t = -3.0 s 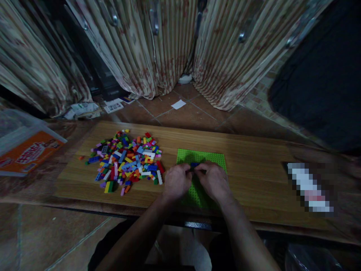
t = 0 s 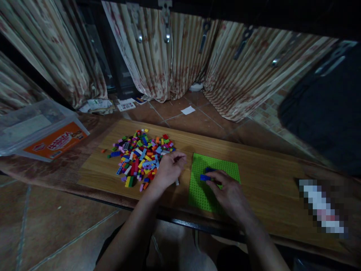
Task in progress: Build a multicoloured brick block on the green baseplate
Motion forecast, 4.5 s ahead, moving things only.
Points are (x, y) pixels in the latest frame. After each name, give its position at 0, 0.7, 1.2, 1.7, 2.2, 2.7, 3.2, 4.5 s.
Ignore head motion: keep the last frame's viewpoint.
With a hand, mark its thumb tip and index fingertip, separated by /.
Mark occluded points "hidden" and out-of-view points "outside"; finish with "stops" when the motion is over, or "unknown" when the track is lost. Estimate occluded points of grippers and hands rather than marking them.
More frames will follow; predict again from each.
short dark blue brick: (205, 178) (211, 183) stops
left hand: (185, 158)/(188, 159) (203, 176)/(207, 176) (205, 179)/(205, 176) (206, 180)/(203, 175) (204, 180)/(203, 176) (207, 173)/(205, 176) (208, 174)/(203, 174) (207, 175)/(205, 173)
right hand: (209, 180)/(205, 177) (215, 186)/(211, 183) (214, 186)/(212, 183) (214, 186)/(211, 184) (212, 185)/(209, 183) (214, 186)/(211, 183) (214, 186)/(211, 184) (216, 179)/(209, 175)

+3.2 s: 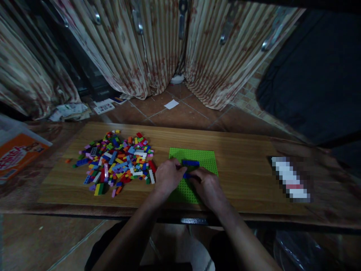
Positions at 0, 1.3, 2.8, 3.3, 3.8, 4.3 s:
left hand: (184, 168)/(181, 168) (183, 168)/(182, 167) (182, 181)/(183, 168) (178, 174)/(182, 167) (181, 173)/(180, 167) (181, 172)/(180, 168)
right hand: (191, 179)/(188, 177) (192, 171)/(186, 169) (189, 174)/(182, 168) (191, 180)/(189, 175) (190, 178)/(187, 175) (189, 175)/(187, 175)

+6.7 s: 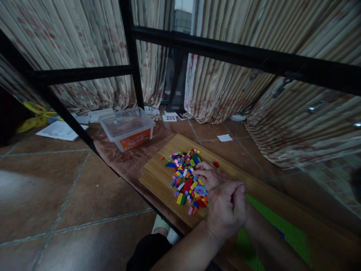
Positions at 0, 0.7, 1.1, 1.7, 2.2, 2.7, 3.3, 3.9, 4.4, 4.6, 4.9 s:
light blue brick: hidden (308, 222) (286, 232) (277, 231) (282, 232) (278, 231) stops
long white brick: (217, 182) (217, 182) (217, 182) (217, 182) (217, 182) (217, 182) (217, 182) (217, 182) (217, 182) (225, 188) (232, 194)
left hand: (242, 189)/(248, 186) (245, 193)/(246, 192) (260, 219)/(260, 215) (263, 222)/(260, 216) (274, 224)/(260, 213) (272, 224)/(258, 211) (272, 220)/(263, 213) (272, 213)/(271, 209) (264, 207)/(271, 204) unknown
right hand: (198, 176)/(192, 174) (309, 222)/(299, 216) (294, 240)/(284, 233) (283, 232)/(279, 233) (299, 238)/(292, 236) (288, 235)/(286, 234) (306, 237)/(297, 238) (275, 221)/(268, 219) unknown

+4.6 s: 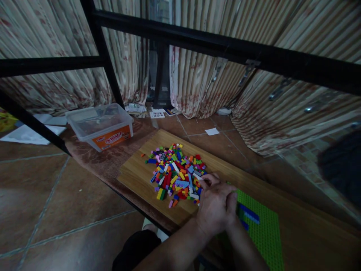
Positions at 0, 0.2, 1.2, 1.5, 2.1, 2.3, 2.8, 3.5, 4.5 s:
long white brick: (205, 180) (211, 184) (242, 209) (271, 213) (249, 219) (247, 217) (250, 218) stops

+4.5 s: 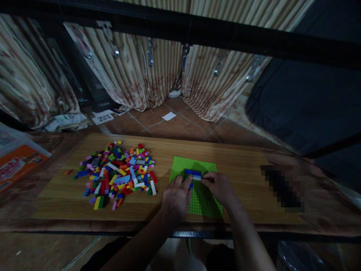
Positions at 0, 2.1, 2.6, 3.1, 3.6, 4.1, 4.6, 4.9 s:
long red brick: (153, 177) hidden hidden (187, 167) (196, 177) (193, 180) stops
left hand: (189, 190)/(190, 176) (153, 169)/(157, 162) (151, 164)/(153, 159) (163, 167)/(166, 163) (180, 177)/(183, 174) (188, 180)/(191, 180) (187, 179)/(189, 181) (185, 178)/(186, 175)

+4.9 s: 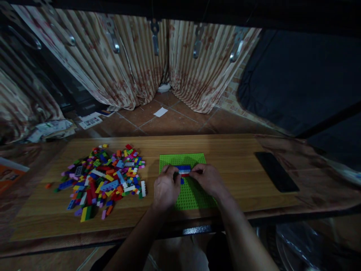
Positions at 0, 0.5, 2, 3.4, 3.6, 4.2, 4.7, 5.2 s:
long white brick: (143, 188) (143, 188) (143, 188) (180, 175) (182, 172) (184, 177) stops
left hand: (178, 175)/(179, 172) (176, 175)/(176, 169) (111, 156)/(113, 157) (174, 171)/(175, 171) (177, 171)/(179, 170) (172, 173)/(175, 172) (179, 176)/(176, 173) (177, 177)/(175, 172)
right hand: (191, 172)/(190, 174) (189, 172)/(189, 174) (149, 202)/(142, 186) (176, 182)/(171, 167) (182, 179)/(177, 165) (188, 178)/(186, 179) stops

